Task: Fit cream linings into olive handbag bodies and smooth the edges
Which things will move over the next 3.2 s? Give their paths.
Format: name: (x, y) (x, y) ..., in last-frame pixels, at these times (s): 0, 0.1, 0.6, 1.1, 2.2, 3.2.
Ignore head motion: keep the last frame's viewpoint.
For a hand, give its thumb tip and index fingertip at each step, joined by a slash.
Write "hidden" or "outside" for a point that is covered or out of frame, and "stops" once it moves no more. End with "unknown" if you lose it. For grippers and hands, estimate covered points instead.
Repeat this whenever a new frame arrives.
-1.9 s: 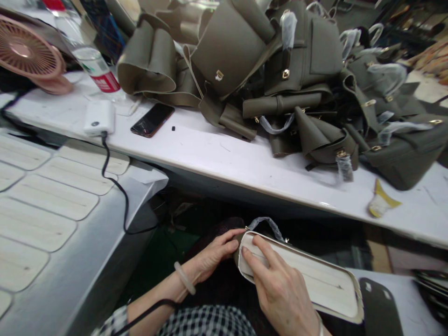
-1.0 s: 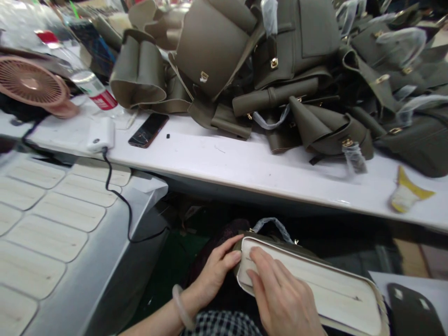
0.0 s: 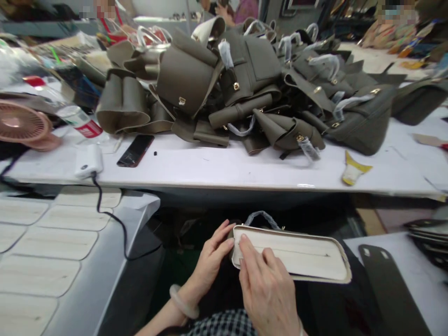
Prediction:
olive handbag with cream lining: (290, 254) (290, 254) (291, 258) (275, 244) stops
left hand: (232, 240)/(235, 226) (233, 239)/(236, 224) (248, 239)/(264, 235) (325, 262)/(337, 266) (325, 265)/(343, 262) (321, 262)/(335, 264)
right hand: (247, 261)/(240, 237) (247, 264)/(239, 240) (320, 293)/(315, 277) (352, 262)/(336, 262) (343, 246)/(318, 246) (344, 249)/(323, 249)

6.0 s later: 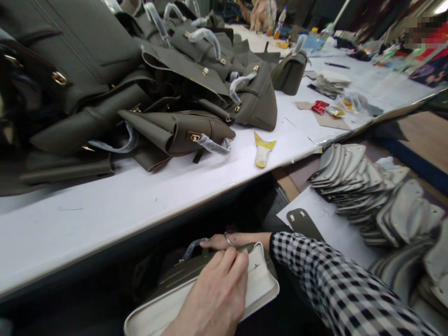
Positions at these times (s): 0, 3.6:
olive handbag with cream lining: (203, 294) (216, 299)
left hand: (243, 279)/(246, 257) (179, 249)/(180, 262)

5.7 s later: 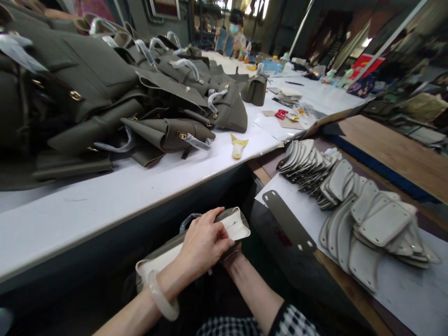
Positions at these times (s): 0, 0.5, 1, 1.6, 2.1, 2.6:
left hand: (230, 240)/(226, 244) (228, 241)/(225, 243) (230, 241)/(226, 243) (228, 241)/(227, 242) (212, 255)/(213, 258) (195, 265)/(197, 273)

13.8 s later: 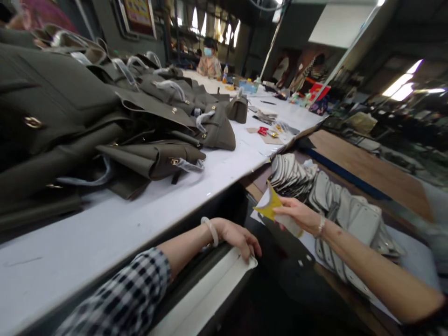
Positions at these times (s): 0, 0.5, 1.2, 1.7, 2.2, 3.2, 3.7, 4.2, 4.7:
olive handbag with cream lining: (210, 295) (210, 295) (209, 290) (208, 289) (198, 301) (218, 286) (221, 281) (217, 297) (211, 294)
yellow scraper with white-wrapped handle: (275, 209) (266, 278) (260, 281) (251, 281) (240, 283) (238, 235) (225, 229) (228, 234) (248, 235)
left hand: (248, 267)/(259, 261) (253, 264)/(261, 246) (252, 261)/(259, 240) (253, 257)/(261, 237) (245, 235)/(246, 237) (241, 238)/(246, 245) (239, 239)/(241, 247) (239, 241)/(235, 261) (233, 240)/(219, 220)
right hand: (267, 208)/(266, 209) (262, 267)/(269, 278) (255, 268)/(259, 280) (246, 265)/(249, 280) (242, 265)/(232, 286) (231, 232)/(225, 256) (240, 232)/(235, 235) (235, 231)/(237, 237) (243, 233)/(249, 233)

